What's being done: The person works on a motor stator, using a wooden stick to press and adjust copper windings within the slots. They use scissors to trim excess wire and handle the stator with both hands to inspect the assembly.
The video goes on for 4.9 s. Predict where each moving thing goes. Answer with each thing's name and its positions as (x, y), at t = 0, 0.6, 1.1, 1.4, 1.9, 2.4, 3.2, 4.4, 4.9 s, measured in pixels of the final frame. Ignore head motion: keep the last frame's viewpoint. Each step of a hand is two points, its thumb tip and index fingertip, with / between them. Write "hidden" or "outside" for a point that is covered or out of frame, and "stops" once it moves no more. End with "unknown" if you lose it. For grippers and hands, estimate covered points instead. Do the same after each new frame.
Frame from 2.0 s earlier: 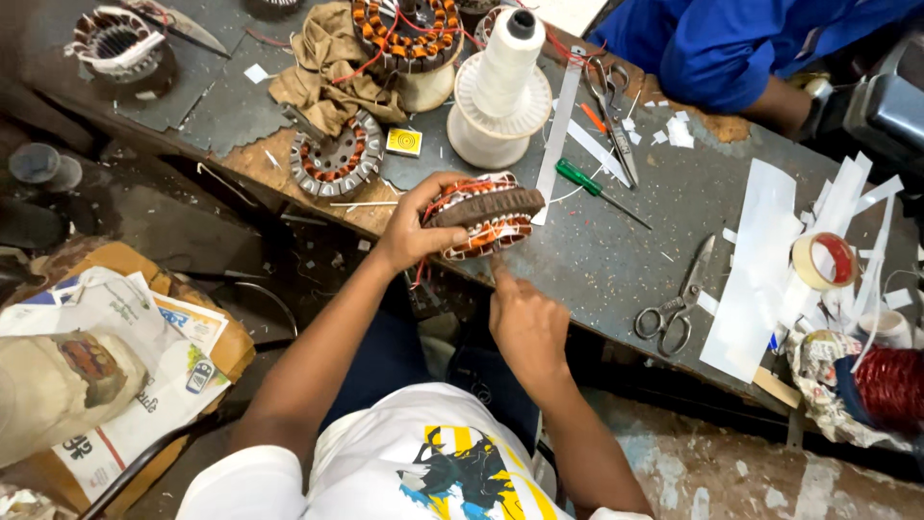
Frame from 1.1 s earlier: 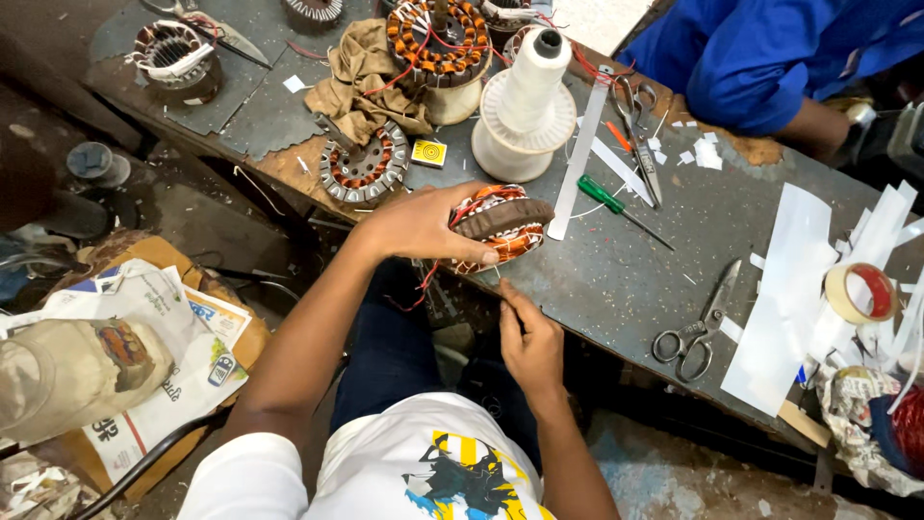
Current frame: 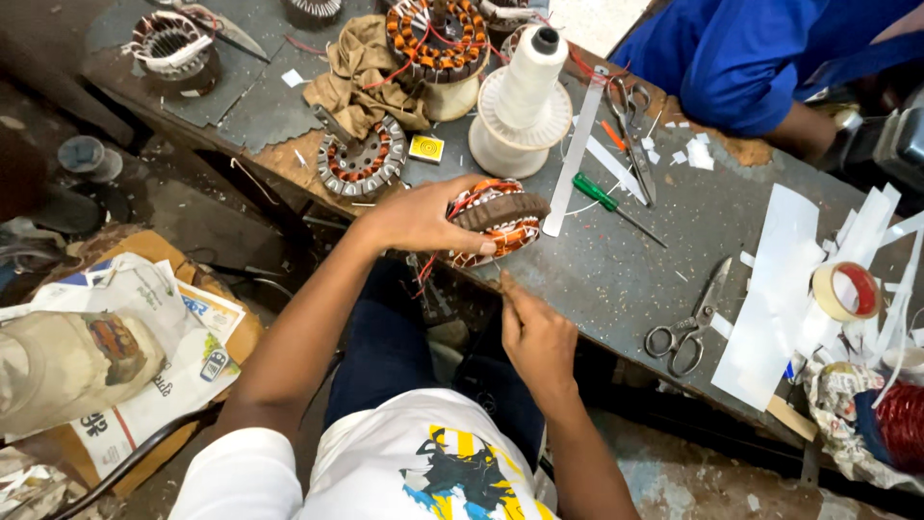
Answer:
thin dark-handled pressing tool: (502, 273) (511, 272) (514, 271) (500, 264) (491, 258) (513, 269) (510, 272) (492, 252) (501, 278)
left hand: (486, 256)/(491, 189) (486, 256)/(495, 193) (483, 258)/(495, 194) (480, 254)/(492, 193) (489, 237)/(490, 186) (483, 237)/(489, 192) (488, 241)/(493, 193) (486, 230)/(489, 183) (502, 230)/(502, 188)
right hand: (505, 303)/(502, 275) (518, 294)/(514, 271) (524, 292)/(519, 270) (508, 293)/(502, 268) (493, 285)/(491, 250) (520, 298)/(521, 273) (523, 298)/(518, 274) (495, 282)/(495, 244) (503, 297)/(505, 276)

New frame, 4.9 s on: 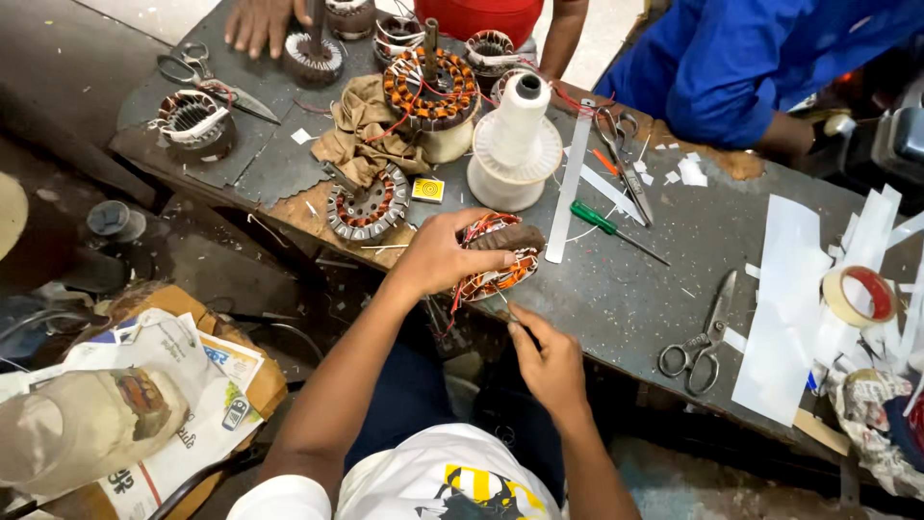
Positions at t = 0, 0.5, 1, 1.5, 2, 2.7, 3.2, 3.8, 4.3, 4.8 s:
copper-wound stator with brown core and red leads: (500, 251) (498, 248) (511, 246) (512, 250) (510, 250) (512, 253) (511, 256) (506, 260) (505, 276) (512, 274)
thin dark-handled pressing tool: (508, 306) (506, 299) (501, 297) (515, 302) (507, 295) (509, 295) (511, 300) (740, 325) (738, 340) (736, 356)
left hand: (505, 262)/(501, 222) (506, 260)/(503, 219) (530, 257)/(508, 215) (533, 258)/(511, 217) (531, 253)/(517, 219) (533, 264)/(506, 214) (533, 263)/(509, 216) (530, 271)/(505, 226) (527, 284)/(504, 239) (531, 290)/(515, 243)
right hand: (512, 325)/(511, 304) (515, 328)/(512, 303) (510, 312)/(507, 295) (522, 328)/(518, 306) (512, 313)/(510, 293) (519, 326)/(515, 292) (521, 330)/(517, 298) (737, 358)/(746, 330) (659, 314)/(666, 296) (599, 339)/(592, 312)

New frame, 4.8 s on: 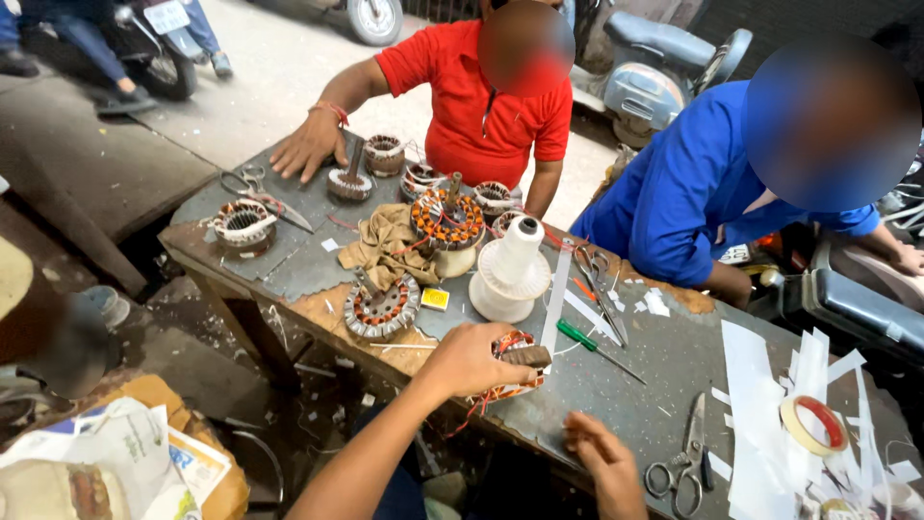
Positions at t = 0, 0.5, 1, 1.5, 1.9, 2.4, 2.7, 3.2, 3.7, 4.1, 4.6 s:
copper-wound stator with brown core and red leads: (513, 365) (531, 372) (536, 374) (538, 378) (535, 376) (534, 368) (533, 371) (532, 391) (496, 379) (340, 376) (322, 252)
left hand: (530, 381)/(514, 339) (546, 401)/(531, 351) (548, 402)/(532, 358) (549, 404)/(540, 363) (547, 406)/(526, 362) (550, 396)/(532, 354) (547, 399)/(530, 357) (540, 424)/(530, 373) (505, 416)/(487, 384) (342, 409)/(329, 366) (347, 287)/(333, 264)
right hand: (584, 439)/(577, 413) (636, 426)/(593, 389) (624, 430)/(590, 391) (626, 437)/(593, 392) (686, 444)/(619, 384) (639, 424)/(610, 393) (622, 420)/(598, 394) (605, 411)/(589, 390) (592, 404)/(580, 386) (593, 397)/(582, 381) (584, 401)/(576, 384)

